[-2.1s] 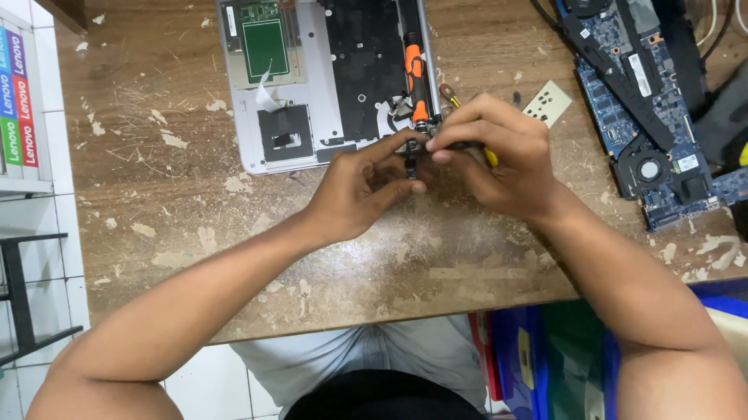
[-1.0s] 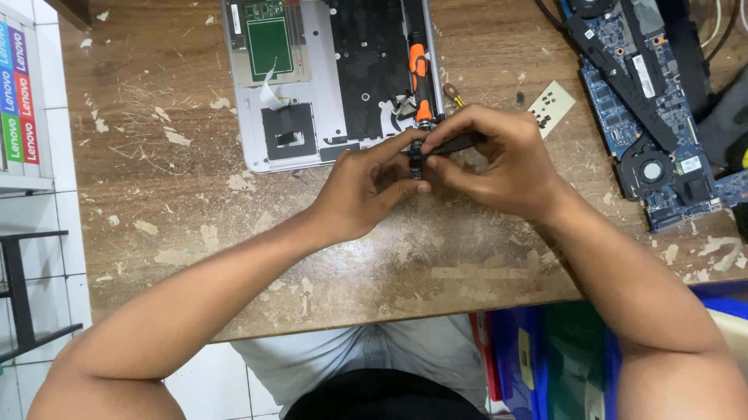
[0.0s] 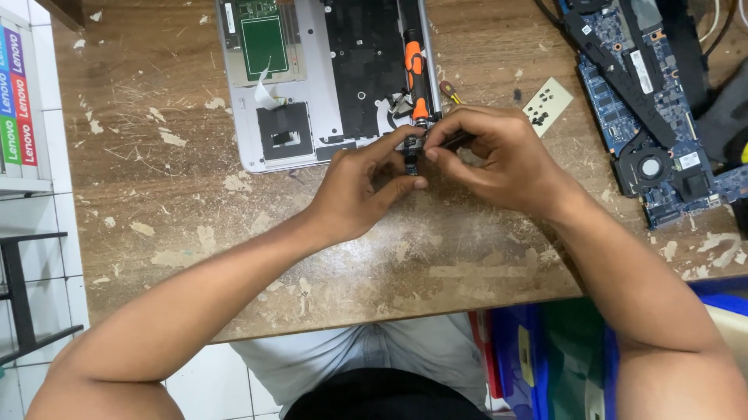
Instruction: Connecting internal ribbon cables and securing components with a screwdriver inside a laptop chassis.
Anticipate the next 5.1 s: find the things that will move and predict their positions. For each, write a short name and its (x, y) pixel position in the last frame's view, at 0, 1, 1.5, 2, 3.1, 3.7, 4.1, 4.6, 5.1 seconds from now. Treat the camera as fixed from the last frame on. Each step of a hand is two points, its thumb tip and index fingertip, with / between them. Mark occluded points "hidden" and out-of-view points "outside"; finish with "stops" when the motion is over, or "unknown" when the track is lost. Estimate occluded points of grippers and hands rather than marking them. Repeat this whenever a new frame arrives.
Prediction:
small blue circuit board: (411, 155) (410, 157) (409, 156) (410, 156) (409, 160) (411, 157) (413, 159) (412, 159) (420, 210)
black tape strip: (456, 140) (444, 147) (439, 150) (440, 155) (457, 150) (454, 145) (458, 144) stops
left hand: (420, 187)/(421, 131) (419, 183)/(417, 131) (420, 182)/(419, 130) (420, 183)/(418, 130) (421, 185)/(417, 133) (419, 183)/(418, 132) (421, 185)/(421, 135) (419, 186)/(422, 134) (429, 220)/(451, 185)
right hand: (430, 154)/(429, 150) (424, 158)/(418, 155) (424, 161)/(416, 156) (421, 164)/(417, 162) (425, 150)/(422, 161) (426, 158)/(430, 160) (425, 159)/(428, 161) (430, 149)/(438, 148) (430, 153)/(441, 152)

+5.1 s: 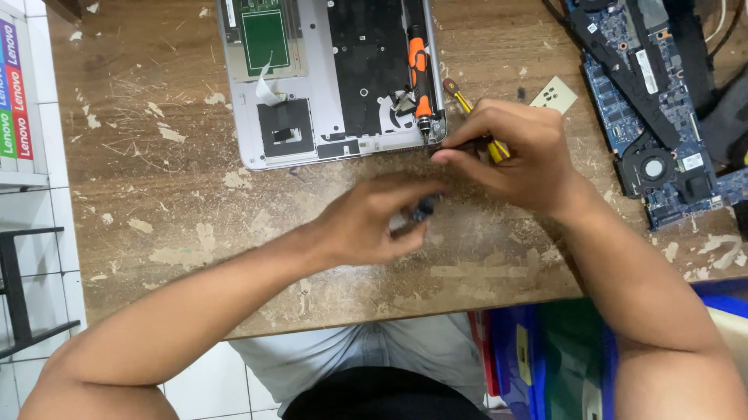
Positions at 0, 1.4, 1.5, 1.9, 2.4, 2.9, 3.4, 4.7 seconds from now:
small blue circuit board: (423, 209) (285, 82) (288, 83) (290, 86) (296, 89) stops
left hand: (431, 219)/(455, 184) (307, 100)/(276, 44) (310, 103)/(278, 48) (310, 104)/(283, 50) (316, 105)/(289, 51) stops
right hand: (434, 152)/(445, 150) (336, 139)/(338, 135) (351, 143)/(347, 135) (347, 147)/(345, 146) (332, 139)/(328, 132) (349, 137)/(355, 132) (347, 135)/(352, 133) (340, 137)/(337, 132)

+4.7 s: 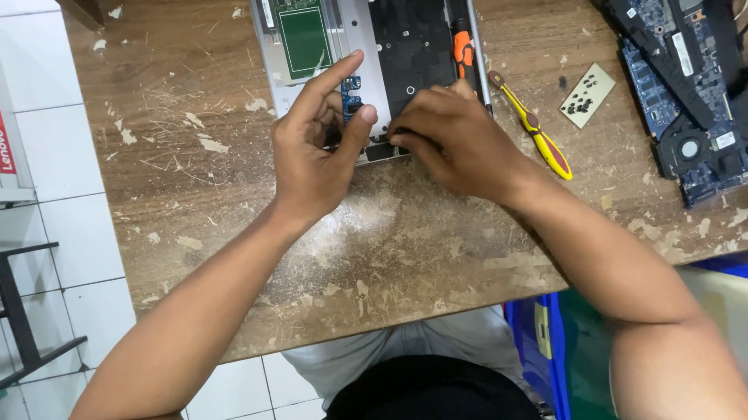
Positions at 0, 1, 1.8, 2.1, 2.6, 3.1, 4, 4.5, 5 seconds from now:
small blue circuit board: (352, 96) (352, 96) (358, 96) (360, 94) (362, 97) (364, 97) (364, 98) (366, 97) (396, 127)
black tape strip: hidden hidden hidden hidden hidden hidden (438, 109) (446, 139) (453, 164)
left hand: (370, 109)/(350, 60) (370, 110)/(345, 56) (367, 114)/(348, 56) (367, 110)/(350, 51) (367, 114)/(354, 59) (370, 115)/(357, 58) (371, 115)/(359, 60) (374, 117)/(357, 61) (393, 140)/(401, 109)
right hand: (395, 140)/(390, 135) (384, 138)/(401, 141) (406, 132)/(418, 131) (397, 137)/(396, 133) (420, 130)/(424, 134) (416, 132)/(417, 139) (414, 124)/(421, 127) (408, 147)/(421, 145) (425, 186)/(426, 178)

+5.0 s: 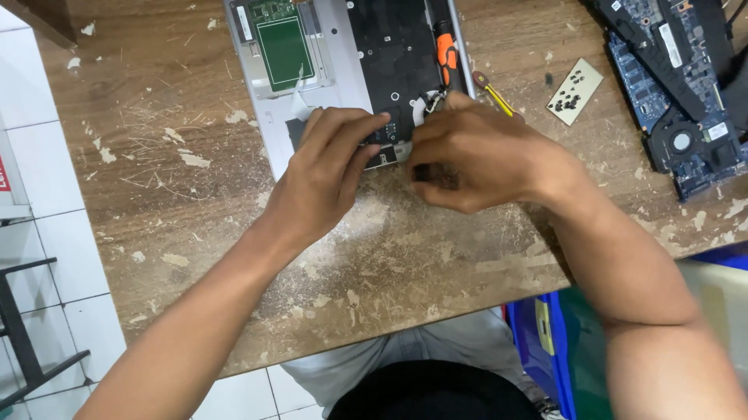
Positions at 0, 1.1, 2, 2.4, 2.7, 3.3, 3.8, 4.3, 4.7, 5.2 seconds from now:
small blue circuit board: (380, 134) (376, 156) stops
left hand: (377, 146)/(383, 116) (380, 162)/(383, 146) (371, 161)/(380, 147) (370, 163)/(379, 149) (376, 163)/(381, 150) (375, 165)/(379, 155) (368, 165)/(371, 161) (375, 163)/(371, 160) (379, 166)/(374, 155) (361, 164)/(362, 152)
right hand: (413, 192)/(414, 183) (400, 154)/(394, 139) (395, 152)/(392, 141) (396, 152)/(389, 146) (394, 151)/(389, 148) (397, 151)/(390, 150) (397, 153)/(392, 153) (396, 147)/(398, 148) (396, 151)/(399, 149) (400, 156)/(405, 154)

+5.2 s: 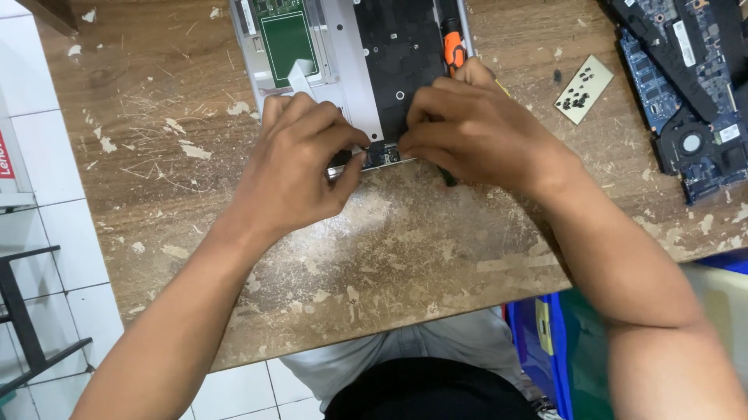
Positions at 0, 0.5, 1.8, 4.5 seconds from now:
left hand: (364, 159)/(364, 147) (368, 172)/(362, 161) (363, 158)/(355, 157) (381, 174)/(370, 162)
right hand: (403, 151)/(408, 150) (403, 141)/(392, 144) (397, 149)/(398, 146) unknown

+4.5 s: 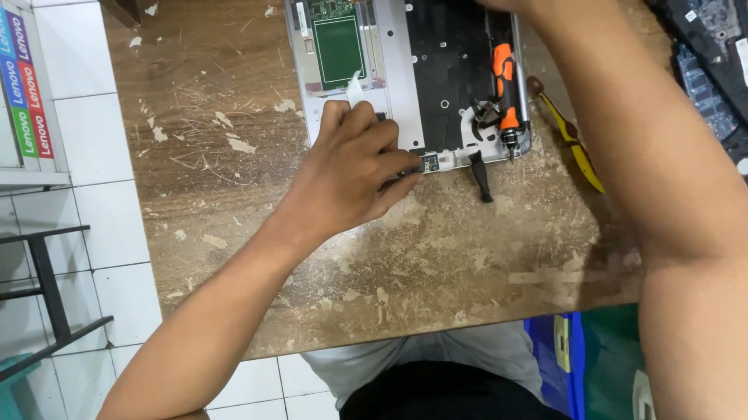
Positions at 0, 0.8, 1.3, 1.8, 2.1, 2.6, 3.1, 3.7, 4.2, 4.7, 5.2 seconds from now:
small blue circuit board: (425, 163) (423, 164) (411, 158) (407, 159) (410, 162) hidden hidden hidden hidden hidden hidden
black tape strip: (480, 177) (480, 177) (480, 177) (467, 171) (482, 161) (514, 143) (465, 160) (468, 157) (471, 157) (470, 152) (461, 159)
orange and black screwdriver: (506, 84) (524, 95) (545, 106) (486, 189) (528, 158) (562, 116) (522, 156) (534, 150) (553, 153) (526, 146) (506, 151)
silver laptop chassis: (407, 77) (407, 77) (407, 77) (407, 77) (401, 78) (374, 97) (376, 102) (373, 102) (373, 102) (373, 102) (375, 108)
left hand: (421, 180)/(411, 167) (425, 184)/(420, 151) (429, 185)/(430, 165) (423, 177)/(423, 169) (419, 179)/(429, 169) (382, 218)/(369, 214) (439, 200)/(442, 156) (446, 213)/(455, 144) (448, 193)/(454, 147) (442, 188)/(451, 145) (370, 139)/(403, 109)

